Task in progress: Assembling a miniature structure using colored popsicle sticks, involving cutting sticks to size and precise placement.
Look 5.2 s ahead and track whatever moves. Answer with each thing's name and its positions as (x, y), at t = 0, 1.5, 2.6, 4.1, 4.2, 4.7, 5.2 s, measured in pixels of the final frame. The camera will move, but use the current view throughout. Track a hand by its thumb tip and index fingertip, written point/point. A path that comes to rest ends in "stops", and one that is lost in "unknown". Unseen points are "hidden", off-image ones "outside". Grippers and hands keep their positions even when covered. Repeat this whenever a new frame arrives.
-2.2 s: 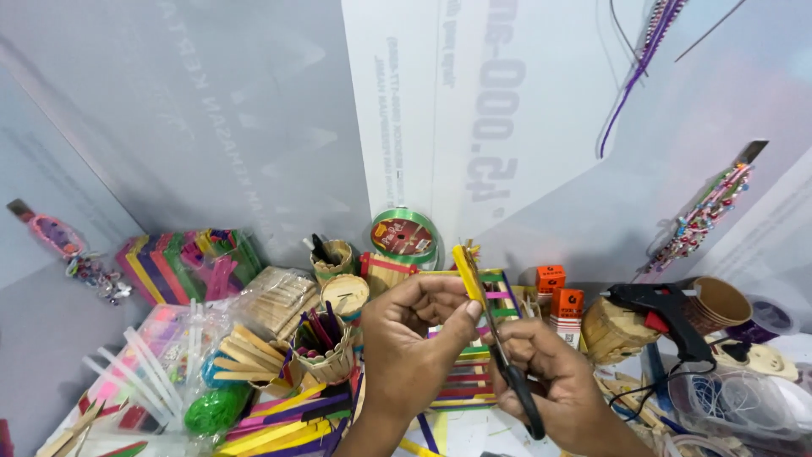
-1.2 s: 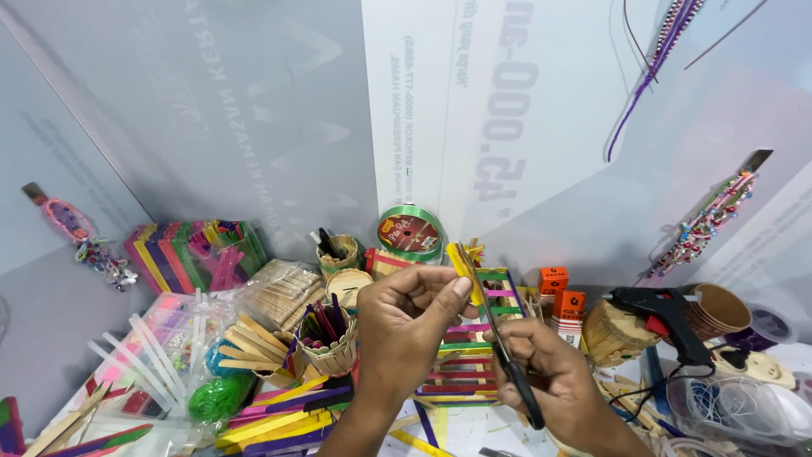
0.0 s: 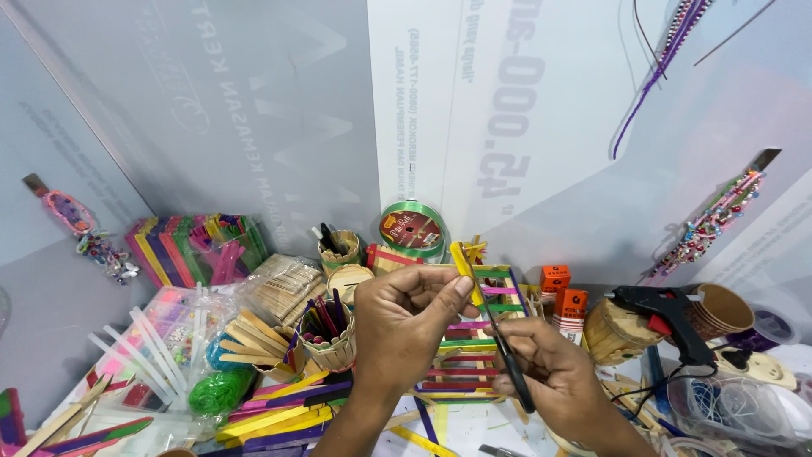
black-handled scissors: (499, 338) (502, 328) (503, 343) (506, 337) (515, 346) (506, 343) (506, 338)
short yellow popsicle stick: (466, 272) (487, 303) (471, 284) (472, 285) (475, 288) (486, 297) (486, 297)
left hand: (467, 280)/(466, 282) (479, 293)/(476, 287) (464, 278)/(461, 274) (467, 280)/(464, 275) (468, 283)/(466, 277) (479, 287)/(476, 285) (481, 289)/(479, 290)
right hand: (494, 379)/(492, 332) (505, 366)/(505, 324) (505, 392)/(493, 339) (513, 369)/(504, 327) (505, 384)/(506, 331) (500, 386)/(496, 335) (505, 374)/(503, 333)

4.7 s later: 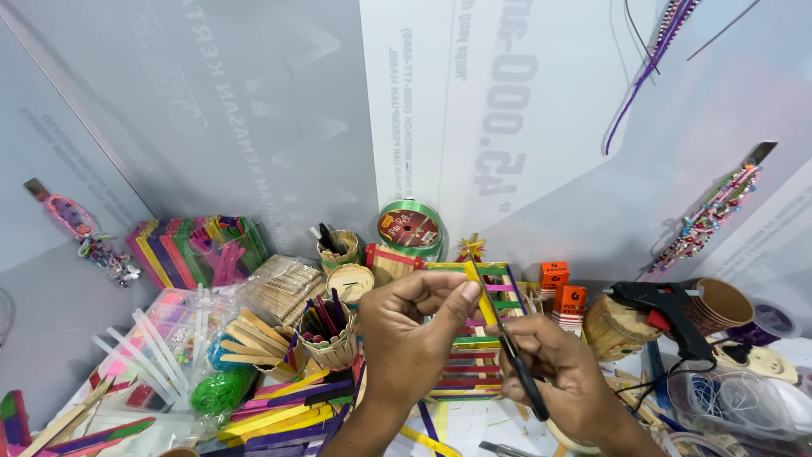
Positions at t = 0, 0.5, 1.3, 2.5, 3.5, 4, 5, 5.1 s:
black-handled scissors: (504, 340) (504, 335) (505, 341) (510, 325) outside stops
short yellow popsicle stick: (481, 294) (481, 295) (470, 283) (461, 279) (492, 318) (476, 398) (453, 382) (456, 382)
left hand: (474, 284)/(471, 283) (476, 286)/(475, 288) (462, 277)/(460, 276) (457, 274)/(453, 270) (493, 309)/(487, 280) (468, 399)/(457, 394) (453, 393)/(460, 391) (453, 394)/(456, 396)
right hand: (498, 383)/(493, 332) (503, 371)/(500, 330) (506, 383)/(492, 334) (503, 370)/(502, 323) (492, 450)/(484, 443) (514, 412)/(504, 412) outside outside

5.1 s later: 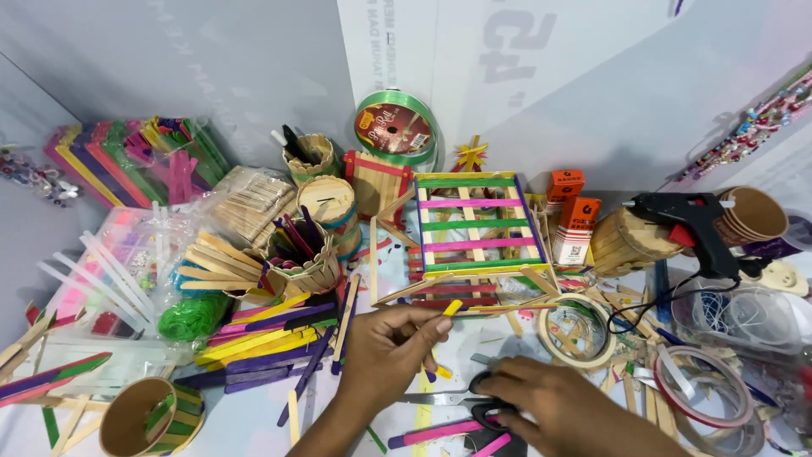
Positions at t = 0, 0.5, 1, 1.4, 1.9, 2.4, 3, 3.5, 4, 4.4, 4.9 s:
black-handled scissors: (462, 399) (500, 384) (531, 377) (528, 379) (521, 378) (513, 380) (508, 374) (508, 370) (511, 370) (517, 397) (495, 407)
short yellow popsicle stick: (450, 310) (467, 319) (481, 303) (475, 298) (481, 309) (477, 313) (491, 333) (491, 332) (485, 335) (464, 327) (458, 349)
left hand: (447, 323)/(451, 323) (452, 329)/(457, 327) (465, 308)/(473, 314) (460, 311)/(468, 306) (466, 317)/(472, 312) (461, 323)/(468, 327) (482, 340)/(488, 344) (482, 339)/(491, 340) (480, 339)/(489, 338) (454, 331)/(466, 312) (427, 356)/(452, 344)
right hand: (497, 418)/(473, 389) (527, 414)/(501, 393) (550, 417)/(527, 374) (536, 411)/(516, 388) (526, 409)/(507, 381) (518, 413)/(500, 383) (513, 398)/(493, 376) (512, 400)/(495, 376) (517, 407)/(499, 379) (522, 430)/(507, 402) (501, 407)/(492, 382)

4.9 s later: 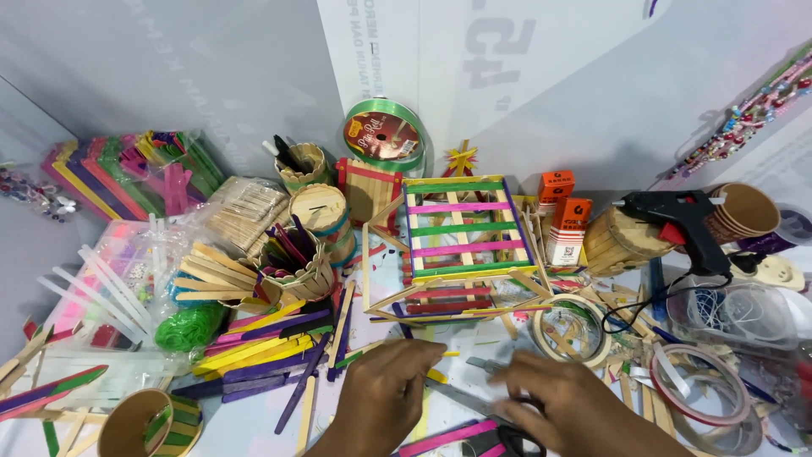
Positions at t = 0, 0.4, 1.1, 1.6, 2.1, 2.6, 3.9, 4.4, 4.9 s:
short yellow popsicle stick: (449, 354) (467, 346) (462, 315) stops
left hand: (419, 362)/(442, 350) (437, 353)/(462, 350) (435, 332)/(459, 285) (440, 320)/(463, 284) (441, 322)/(462, 308) (439, 326)/(464, 308) (453, 321)/(467, 297) (451, 320)/(462, 313) (446, 322)/(458, 320)
right hand: (494, 411)/(485, 386) (476, 354)/(471, 344) (477, 319)/(473, 310) stops

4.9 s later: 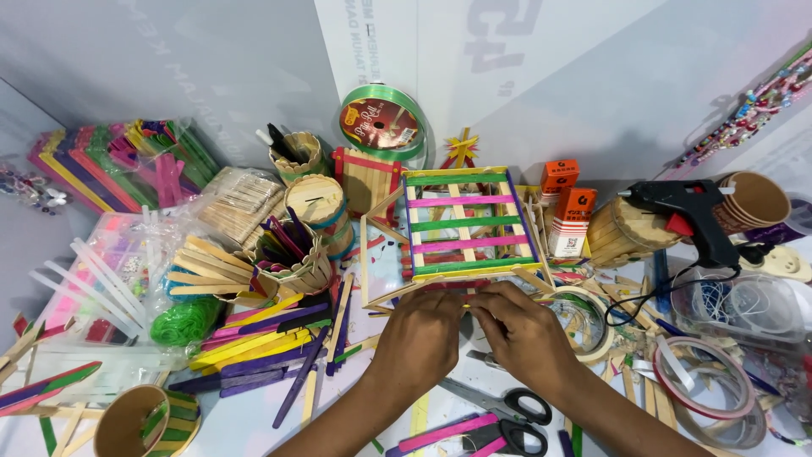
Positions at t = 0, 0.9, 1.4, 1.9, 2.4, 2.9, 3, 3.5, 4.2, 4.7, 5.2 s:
short yellow popsicle stick: (466, 307) (471, 306) (465, 306) (463, 307) (472, 305) (469, 307) (469, 307) (468, 310) (483, 326) (463, 333) (432, 323)
left hand: (445, 316)/(458, 314) (446, 313)/(459, 312) (439, 320)/(453, 317) (441, 319)/(462, 285) (447, 313)/(471, 286) (439, 316)/(472, 282) (438, 319)/(470, 283) (442, 314)/(461, 305) (467, 330)/(479, 324) (471, 335)/(475, 331) (437, 322)/(440, 325)
right hand: (476, 312)/(470, 299) (485, 307)/(471, 296) (477, 311)/(470, 299) (476, 310)/(468, 297) (485, 307)/(471, 293) (483, 310)/(477, 298) (483, 311)/(477, 299) (482, 313)/(481, 309) (490, 333)/(491, 326) (524, 396)/(525, 396) (515, 417)/(492, 399)

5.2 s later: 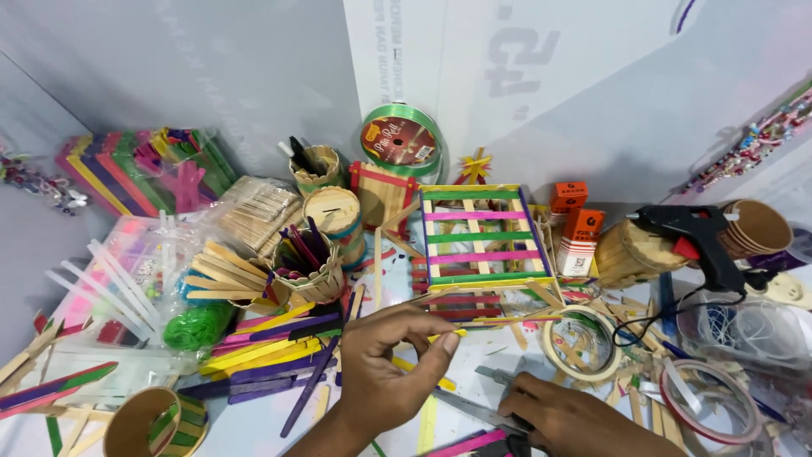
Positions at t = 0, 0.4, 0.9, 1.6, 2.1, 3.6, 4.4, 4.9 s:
black-handled scissors: (490, 418) (490, 423) (498, 403) (480, 361) (481, 359) (533, 409) (520, 410) (520, 410)
short yellow popsicle stick: (448, 334) (430, 318) (413, 306) (450, 331) (454, 335) (456, 325) (492, 348) hidden
left hand: (454, 333)/(455, 336) (435, 318)/(436, 315) (417, 307)/(418, 305) (450, 333)/(454, 341) (458, 336)/(461, 344) (451, 332)/(452, 291) (475, 350)/(478, 346) (469, 340)/(477, 294)
right hand: (521, 435)/(498, 416) outside/(490, 417) (529, 434)/(503, 412) (474, 423)/(466, 373) (473, 421)/(468, 368) (545, 452)/(546, 415) (501, 363)/(494, 345) (491, 334)/(487, 321)

